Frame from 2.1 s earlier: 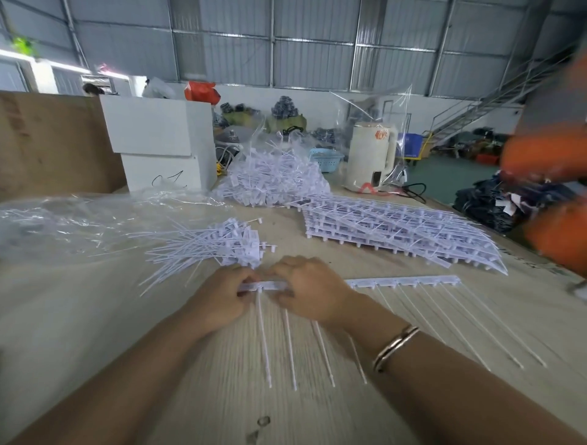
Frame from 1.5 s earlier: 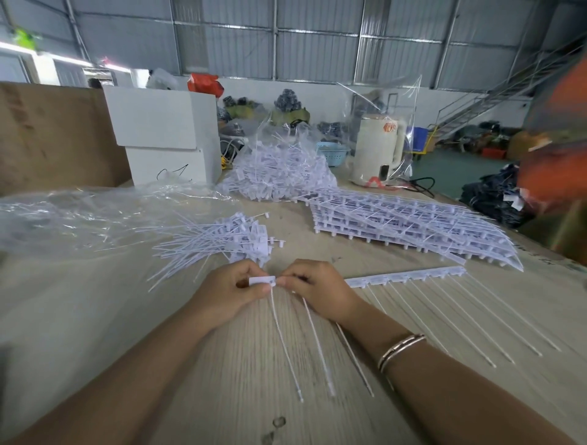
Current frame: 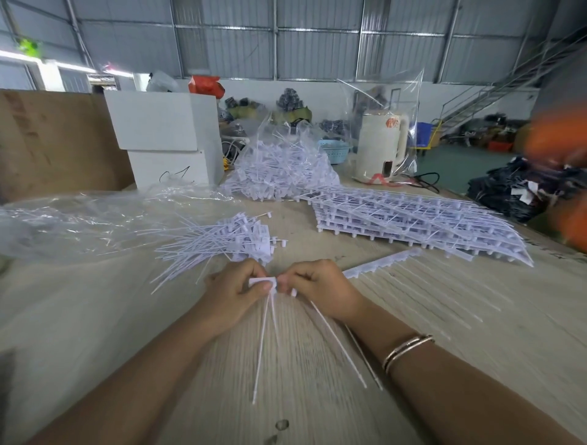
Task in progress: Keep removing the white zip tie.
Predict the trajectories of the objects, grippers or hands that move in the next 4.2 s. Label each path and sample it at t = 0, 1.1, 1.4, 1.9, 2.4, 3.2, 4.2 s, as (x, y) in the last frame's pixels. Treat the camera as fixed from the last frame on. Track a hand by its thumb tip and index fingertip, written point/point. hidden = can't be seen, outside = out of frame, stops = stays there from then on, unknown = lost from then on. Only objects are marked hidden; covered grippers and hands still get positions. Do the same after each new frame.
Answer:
white zip tie strip: (349, 274) (354, 282) (377, 278) (344, 275) (369, 277) (335, 283) (324, 285)
bunch of white zip ties: (266, 307) (263, 318) (269, 312) (262, 323) (268, 316) stops
left hand: (273, 280)/(269, 285) (273, 282)/(267, 285) (265, 276)/(263, 279) (270, 279)/(267, 292) (269, 269)/(265, 274) (272, 270)/(267, 280) (271, 271)/(263, 276)
right hand: (281, 277)/(280, 288) (282, 284)/(275, 280) (296, 278)/(293, 262) (283, 289)/(277, 271) (299, 276)/(300, 271) (281, 279)/(286, 288) (282, 286)/(286, 285)

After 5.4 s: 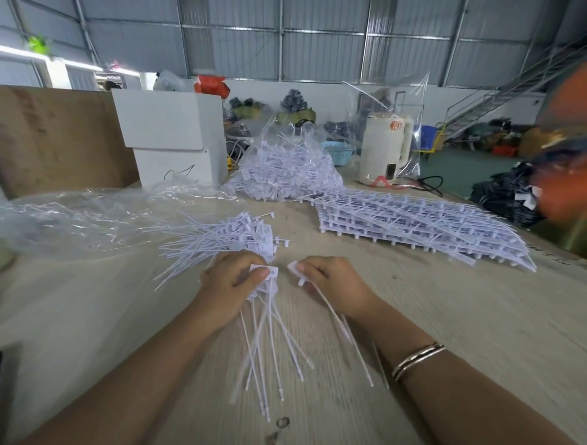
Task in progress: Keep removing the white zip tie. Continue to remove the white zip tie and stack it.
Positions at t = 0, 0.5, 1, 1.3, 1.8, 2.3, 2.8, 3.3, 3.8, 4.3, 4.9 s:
white zip tie strip: (326, 283) (313, 295) (309, 286) (323, 267) (279, 278) (304, 262) hidden hidden hidden hidden hidden
bunch of white zip ties: (266, 317) (263, 320) (261, 316) (261, 314) (260, 320) (260, 320) (260, 314) (255, 296) (243, 209) (220, 233) hidden
white zip tie strip: hidden hidden hidden hidden hidden hidden hidden hidden hidden (399, 222) (395, 207)
left hand: (264, 268)/(268, 267) (277, 264)/(278, 278) (274, 267)/(270, 276) (260, 263)/(262, 266) (267, 259)/(264, 273) (268, 262)/(258, 262) (264, 278)/(216, 332) (264, 295)/(249, 294) (228, 220)/(224, 214) (291, 278)/(297, 281) (317, 278)/(327, 277)
right hand: (294, 265)/(295, 283) (265, 286)/(268, 263) (286, 273)/(284, 285) (304, 267)/(306, 261) (283, 285)/(280, 270) (294, 262)/(291, 254) (303, 265)/(317, 297) (301, 269)/(278, 280) (344, 242)/(322, 242) (328, 249)/(315, 242) (381, 199)/(381, 190)

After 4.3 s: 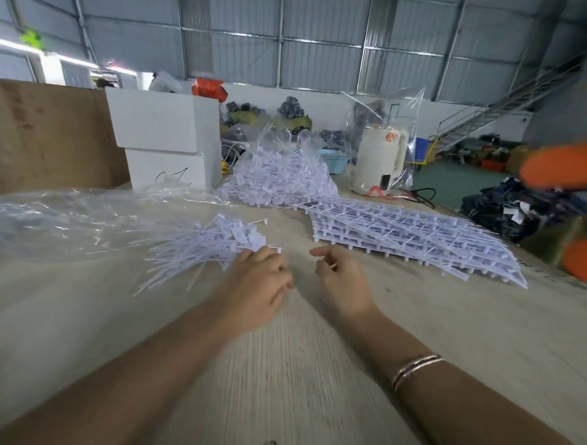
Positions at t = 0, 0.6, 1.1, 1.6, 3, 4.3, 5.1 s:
white zip tie strip: (394, 234) (390, 218) (350, 227) (295, 292) (358, 287) (362, 286) (364, 288)
left hand: (283, 289)/(289, 292) (310, 289)/(320, 288) (309, 233)/(327, 239) (294, 260)/(310, 257) (265, 273)/(267, 297) (258, 276)/(263, 277) (269, 287)/(266, 295)
right hand: (322, 259)/(309, 252) (377, 210)/(377, 201) (337, 221)/(324, 212) (304, 308)/(280, 296) (321, 275)/(311, 265) (279, 292)/(290, 280) (295, 279)/(297, 298)

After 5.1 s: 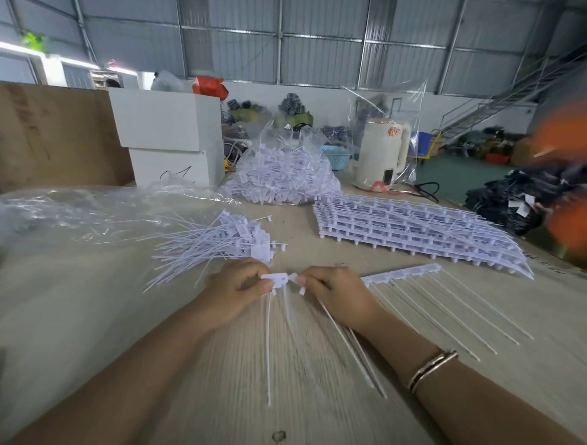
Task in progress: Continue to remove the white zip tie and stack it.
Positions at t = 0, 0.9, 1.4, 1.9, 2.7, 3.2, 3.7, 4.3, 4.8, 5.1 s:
white zip tie strip: (369, 281) (361, 288) (397, 281) (351, 283) (360, 270) (352, 283) (333, 287) (371, 280) (330, 280) (339, 293)
bunch of white zip ties: (272, 310) (272, 323) (270, 308) (271, 322) (265, 306) (258, 317) (258, 317) (260, 307) (260, 319) (263, 318)
left hand: (274, 282)/(271, 290) (275, 282)/(275, 292) (260, 270)/(257, 279) (277, 281)/(271, 290) (260, 269)/(266, 275) (270, 273)/(276, 277) (280, 284)/(272, 287) (263, 264)/(258, 263) (282, 280)/(284, 287) (285, 286)/(282, 281)
right hand: (301, 274)/(302, 292) (299, 293)/(303, 283) (327, 268)/(329, 278) (289, 288)/(289, 273) (319, 257)/(317, 273) (288, 282)/(296, 257) (294, 289)/(297, 282) (320, 273)/(320, 272) (299, 285)/(298, 274) (296, 285)/(303, 298)

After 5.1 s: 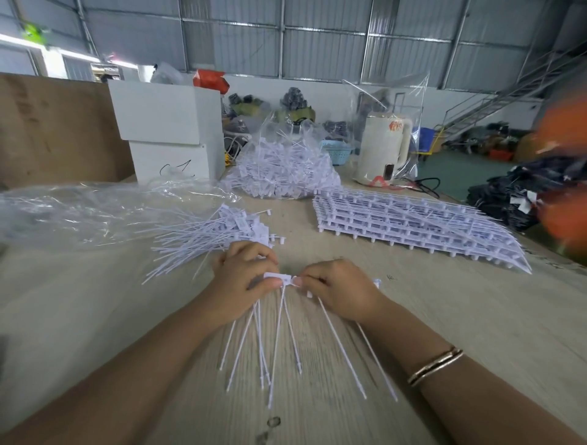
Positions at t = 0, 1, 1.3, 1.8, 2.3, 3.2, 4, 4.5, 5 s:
white zip tie strip: (337, 286) (290, 266) (306, 277) (322, 288) (323, 276) (347, 274) (293, 280) (316, 257) hidden
left hand: (283, 279)/(280, 274) (267, 259)/(265, 271) (271, 268)/(272, 275) (283, 279)/(276, 279) (269, 255)/(275, 258) (270, 264)/(266, 268) (286, 275)/(279, 279) (272, 254)/(256, 262) (275, 279)/(235, 298)
right hand: (294, 278)/(301, 291) (313, 259)/(303, 239) (294, 281)/(295, 263) (297, 275)/(307, 295) (291, 277)/(293, 264) (332, 250)/(327, 264) (291, 283)/(292, 280) (306, 258)/(302, 239) (299, 290)/(305, 291)

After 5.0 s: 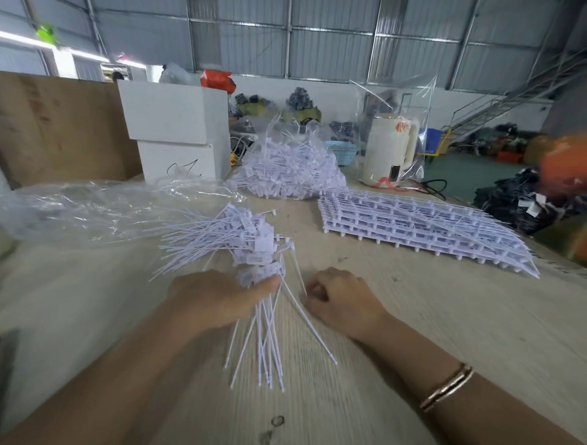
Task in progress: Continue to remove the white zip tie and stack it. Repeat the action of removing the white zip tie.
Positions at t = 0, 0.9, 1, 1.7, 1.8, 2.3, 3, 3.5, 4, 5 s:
bunch of white zip ties: (265, 301) (266, 273) (255, 237) (232, 233) (230, 229) hidden hidden hidden hidden hidden
white zip tie strip: hidden hidden hidden hidden hidden (416, 211) (341, 257) (296, 251) (291, 236) (363, 280)
left hand: (280, 279)/(240, 297) (261, 274)/(257, 265) (248, 243)/(248, 231) (242, 255)/(233, 227) (242, 251)/(231, 227) (311, 245)/(315, 243) (332, 223)/(345, 230) (305, 212)/(325, 226) (279, 227)/(300, 241) (272, 285)/(279, 282)
right hand: (303, 291)/(309, 292) (349, 269)/(328, 266) (344, 271)/(324, 270) (339, 270)/(320, 272) (350, 255)/(332, 257) (398, 218)/(397, 207) (336, 251)/(325, 218) (332, 245)/(297, 243) (287, 262)/(300, 263) (283, 281)/(282, 274)

